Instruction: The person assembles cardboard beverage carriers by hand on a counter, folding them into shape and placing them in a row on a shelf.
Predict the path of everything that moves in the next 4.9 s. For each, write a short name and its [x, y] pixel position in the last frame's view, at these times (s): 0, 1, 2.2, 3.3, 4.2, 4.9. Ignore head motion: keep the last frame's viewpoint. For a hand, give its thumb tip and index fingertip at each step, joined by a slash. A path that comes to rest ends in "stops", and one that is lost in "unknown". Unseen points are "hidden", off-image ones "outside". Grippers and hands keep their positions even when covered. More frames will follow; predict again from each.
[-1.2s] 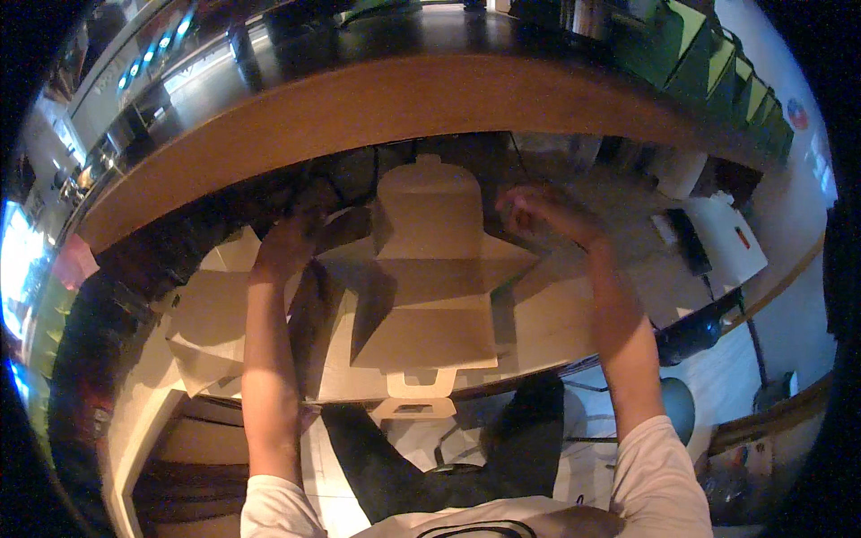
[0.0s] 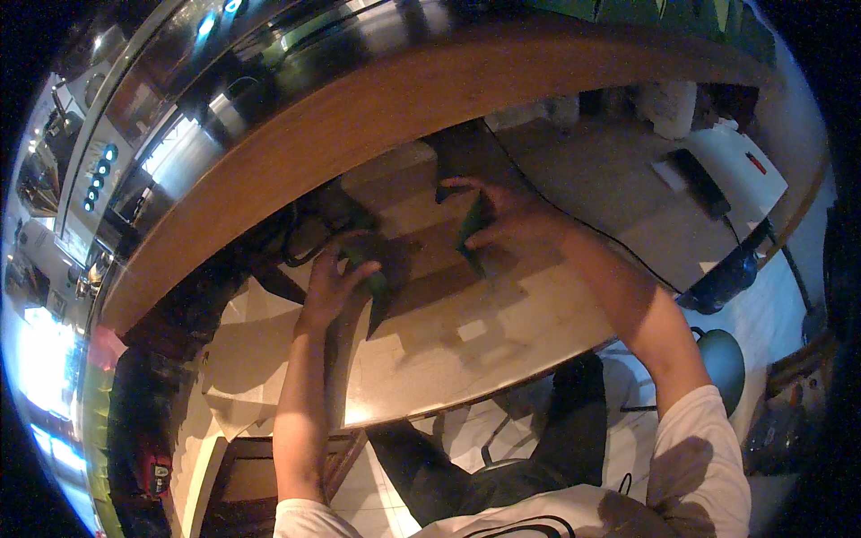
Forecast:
green cardboard carrier: [424, 256] [435, 233] [407, 259] [427, 260] stops
left hand: [377, 267]/[361, 234] [398, 243]/[374, 227] [378, 227]/[365, 219] [391, 228]/[375, 217] [394, 223]/[383, 212] [390, 224]/[379, 220]
right hand: [473, 238]/[443, 176] [465, 212]/[472, 181] [434, 243]/[411, 199] [445, 217]/[442, 204] [447, 206]/[449, 196] [446, 217]/[447, 205]

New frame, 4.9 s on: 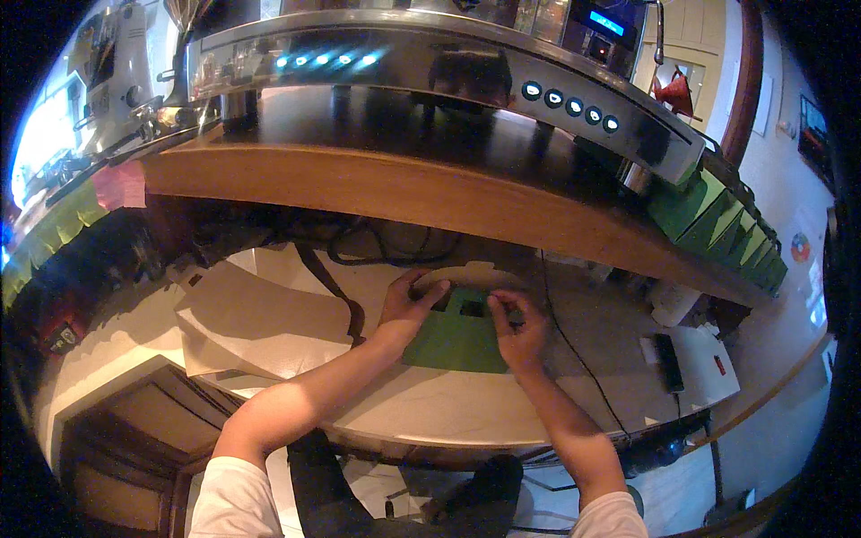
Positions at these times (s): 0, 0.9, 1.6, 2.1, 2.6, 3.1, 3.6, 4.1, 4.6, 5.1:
green cardboard carrier: [460, 324] [458, 322] [459, 314] [462, 310] [460, 314] [459, 315] [458, 314] [459, 316] [460, 319] [494, 324]
left hand: [449, 283]/[434, 273] [443, 311]/[446, 289] [414, 307]/[432, 297] [445, 317]/[440, 273] [444, 323]/[442, 280] [446, 319]/[444, 280] [440, 321]/[443, 283] [442, 307]/[444, 283] [435, 311]/[438, 286] [450, 348]/[462, 317]
right hand: [490, 302]/[495, 294] [480, 313]/[495, 290] [501, 326]/[492, 302] [470, 332]/[487, 294] [468, 330]/[484, 287] [470, 323]/[485, 287] [472, 328]/[486, 289] [476, 323]/[486, 291] [476, 327]/[476, 295] [488, 326]/[503, 277]

